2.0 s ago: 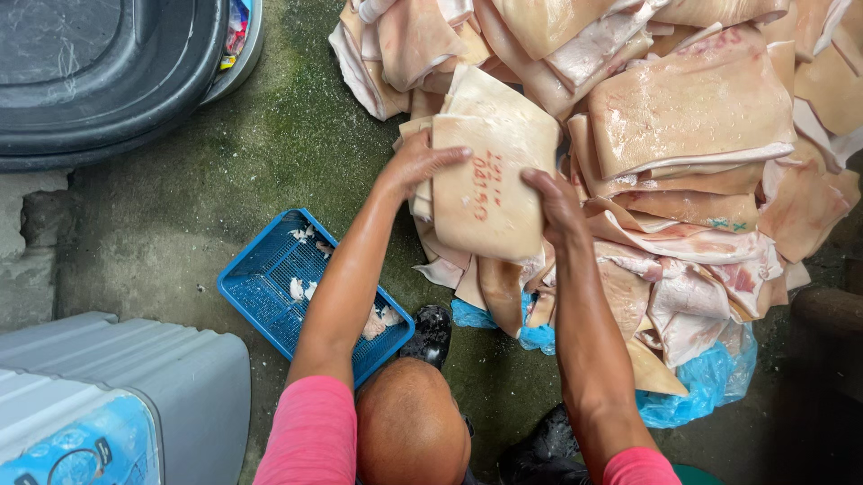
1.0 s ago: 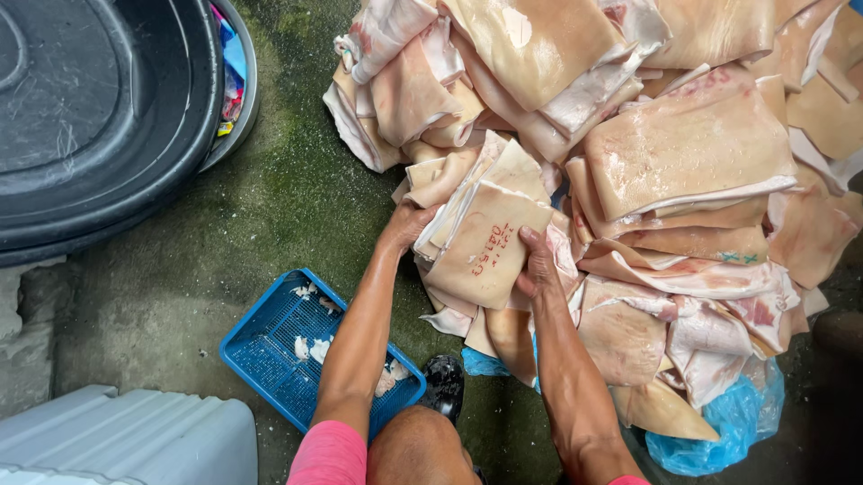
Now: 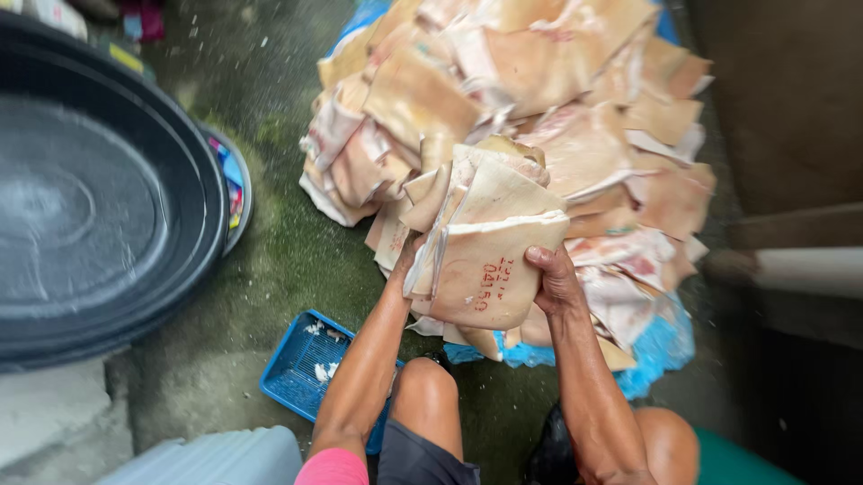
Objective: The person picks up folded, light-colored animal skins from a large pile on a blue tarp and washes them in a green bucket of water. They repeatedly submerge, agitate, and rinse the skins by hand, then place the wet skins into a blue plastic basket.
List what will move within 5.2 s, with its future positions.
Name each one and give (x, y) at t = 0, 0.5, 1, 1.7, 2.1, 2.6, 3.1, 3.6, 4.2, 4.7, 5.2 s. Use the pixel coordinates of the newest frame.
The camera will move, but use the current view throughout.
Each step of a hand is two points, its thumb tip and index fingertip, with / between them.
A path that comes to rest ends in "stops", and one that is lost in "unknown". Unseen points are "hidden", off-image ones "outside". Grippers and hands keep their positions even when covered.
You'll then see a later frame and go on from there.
stack of pale skins stamped 04150: (485, 242) outside outside outside outside outside outside outside hidden hidden hidden
glossy tan folded skin: (580, 155) (580, 155) (580, 155) (580, 155) (580, 155) (580, 155) (580, 155) (580, 155) (580, 155) (593, 213) (601, 221)
left hand: (452, 240)/(458, 217) outside/(857, 353) outside outside outside outside outside outside (576, 249)/(544, 230) (569, 237)/(535, 198) (546, 247)/(535, 230)
right hand: (532, 252)/(519, 216) outside outside outside outside outside outside outside (629, 283)/(624, 286) (606, 255)/(596, 251) (604, 282)/(596, 273)

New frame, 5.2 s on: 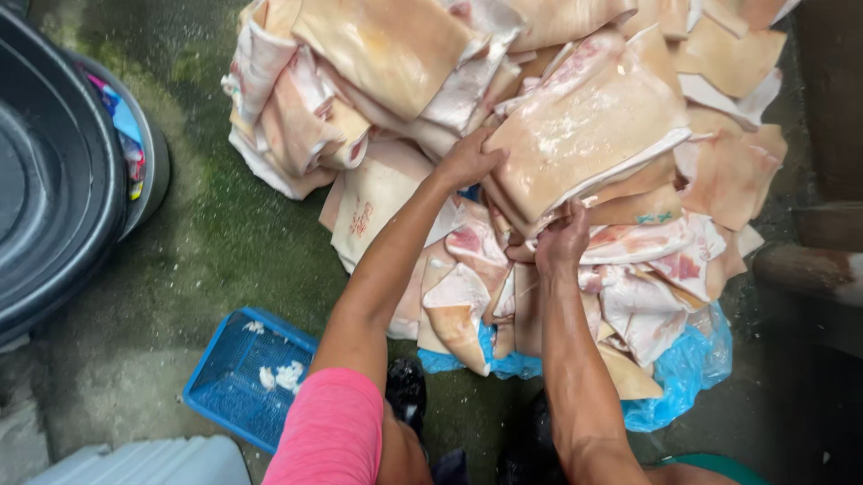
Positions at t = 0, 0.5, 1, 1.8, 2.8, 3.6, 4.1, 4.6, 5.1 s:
bunch of skins with a red meat patch: (378, 205) (399, 192) (379, 183) (373, 188) (344, 154) (335, 44) (375, 176) (365, 67) (370, 93)
glossy tan folded skin: (587, 128) (568, 108) stops
yellowish folded skin: (384, 47) (384, 47) (384, 47) (384, 47) (384, 47) outside (403, 99) outside outside
left hand: (508, 153)/(498, 131) (403, 190)/(337, 154) (354, 195)/(348, 176) (340, 165)/(306, 145) (324, 195)/(331, 177) (314, 60)/(339, 61) (334, 193)/(346, 173) (342, 89)/(360, 93) (345, 110)/(339, 90)
right hand: (579, 202)/(571, 191) (467, 242)/(503, 218) (422, 240)/(447, 220) (402, 196)/(408, 202) (390, 145)/(391, 106) (362, 31)/outside (404, 197)/(416, 176) (414, 73)/(427, 55) (409, 116)/(419, 92)

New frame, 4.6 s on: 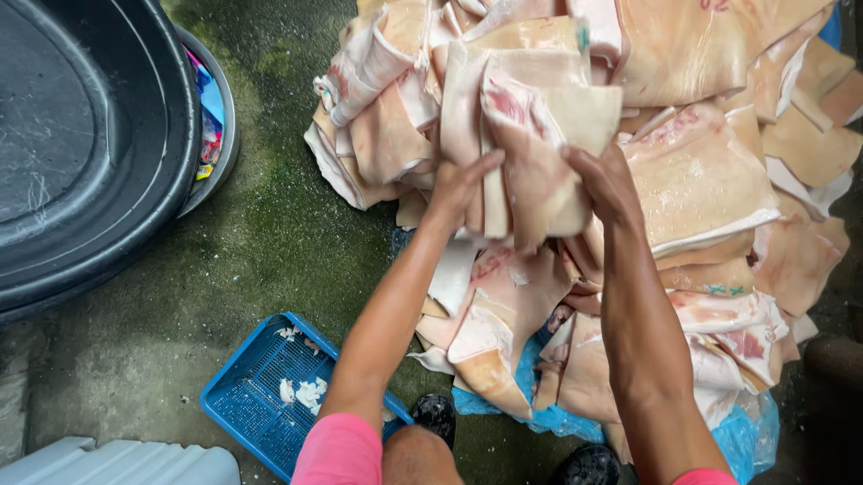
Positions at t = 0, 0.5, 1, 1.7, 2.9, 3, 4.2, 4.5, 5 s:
bunch of skins with a red meat patch: (523, 141) (514, 162) (591, 223) outside outside outside outside outside hidden
yellowish folded skin: (529, 47) (524, 78) (585, 139) outside outside outside hidden hidden hidden
left hand: (498, 157)/(499, 159) (490, 175)/(467, 151) (573, 237)/(511, 177) outside outside outside outside (800, 467)/(819, 446) (623, 335)/(660, 303)
right hand: (566, 153)/(566, 134) (545, 187)/(544, 163) (625, 261)/(615, 226) outside outside outside outside outside (671, 342)/(681, 334)

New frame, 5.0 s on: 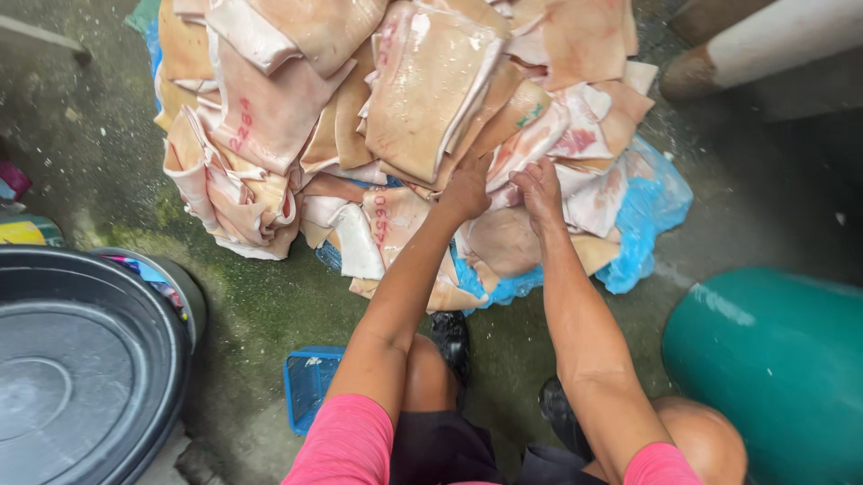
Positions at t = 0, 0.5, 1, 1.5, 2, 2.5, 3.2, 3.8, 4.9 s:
stack of skins with a white fatty flap: (391, 240) (391, 240) (391, 240) (391, 240) (391, 240) (391, 240) (393, 242) (338, 236) (342, 246)
left hand: (486, 194)/(489, 149) (489, 188)/(478, 145) (392, 182)/(349, 160) (193, 224)/(178, 227) (190, 190)/(187, 195) (302, 232)/(285, 249) (365, 250)/(362, 240) (308, 261)/(315, 231) (304, 273)/(276, 235)
right hand: (513, 174)/(533, 154) (526, 149)/(565, 135) (431, 171)/(442, 152) (226, 213)/(249, 177) (183, 201)/(196, 151) (361, 206)/(371, 180) (408, 234)/(421, 215) (357, 221)/(355, 201) (440, 281)/(433, 258)

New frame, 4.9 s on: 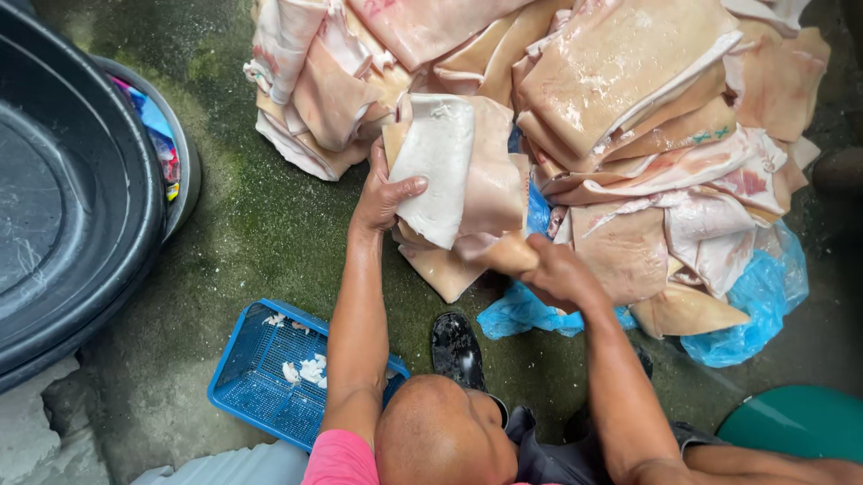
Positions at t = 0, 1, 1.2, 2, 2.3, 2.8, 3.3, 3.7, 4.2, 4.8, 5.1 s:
stack of skins with a white fatty flap: (458, 182) (465, 239) (463, 240) (466, 239) (463, 255) (459, 250) (465, 267) (462, 256) (458, 257) (443, 252) (456, 241)
glossy tan folded skin: (627, 65) (627, 65) (627, 65) (592, 92) (478, 230) (475, 220) (478, 241) (474, 230) (471, 226) (433, 187) hidden
pinkish square folded skin: (620, 251) (620, 251) (620, 251) (620, 251) (620, 251) (620, 251) (620, 251) (605, 267) (580, 258) (542, 239) (482, 232)
left hand: (424, 183)/(400, 127) (454, 245)/(429, 211) (462, 239)/(436, 211) (463, 242)/(439, 216) (434, 217)/(445, 211) (452, 231)/(433, 208) (458, 241)/(441, 216) (454, 232)/(439, 205) (455, 236)/(441, 205) (437, 219)/(445, 213) (429, 207)/(451, 213)
right hand: (527, 279)/(529, 251) (518, 242)/(537, 235) (607, 168)/(626, 173) (578, 144)/(569, 141) (499, 284)/(490, 275) (500, 247)/(507, 241) (544, 168)/(539, 159) (638, 244)/(669, 251) (595, 256)/(594, 239) (567, 242)/(558, 223) (596, 230)/(613, 223)

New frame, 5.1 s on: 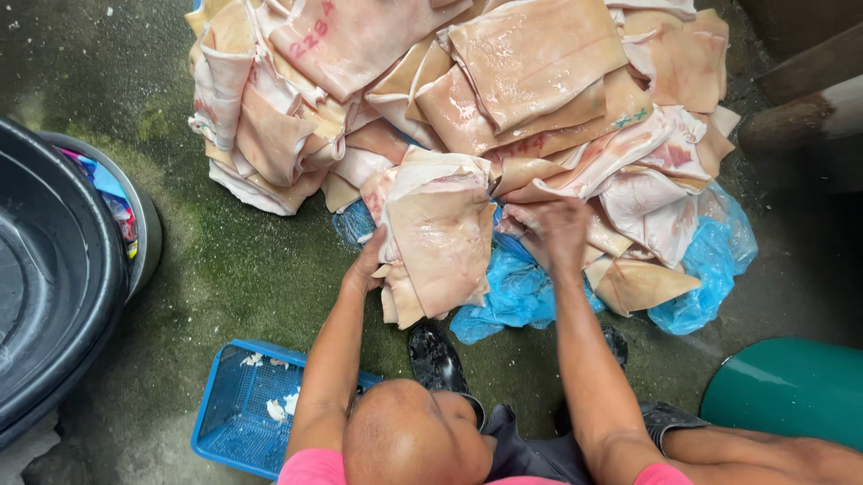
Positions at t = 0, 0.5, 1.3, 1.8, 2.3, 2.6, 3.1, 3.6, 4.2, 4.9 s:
stack of skins with a white fatty flap: (425, 249) (428, 244) (416, 251) (429, 251) (419, 259) (426, 246) (438, 232) (442, 237) (473, 196) outside
pinkish square folded skin: (440, 236) (440, 235) (422, 247) (444, 286) (433, 299) hidden hidden hidden hidden hidden
long skin stamped 120: (607, 159) (577, 163) (528, 203) (410, 215) (387, 225) (421, 211) (438, 207) (440, 204) outside hidden
left hand: (382, 222)/(409, 224) (397, 229)/(387, 223) (394, 226)/(387, 220) (365, 230)/(392, 229) (357, 219)/(351, 199) (427, 218)/(416, 204) (388, 216)/(389, 208) (410, 245)/(396, 210) (417, 219)/(408, 154) outside
right hand: (545, 212)/(561, 202) (560, 167)/(561, 167) (587, 204)/(570, 171) (501, 213)/(499, 206) (469, 220)/(482, 186) (487, 214)/(493, 194) (494, 209)/(478, 204) (481, 222)/(461, 214) (534, 192)/(495, 171) outside

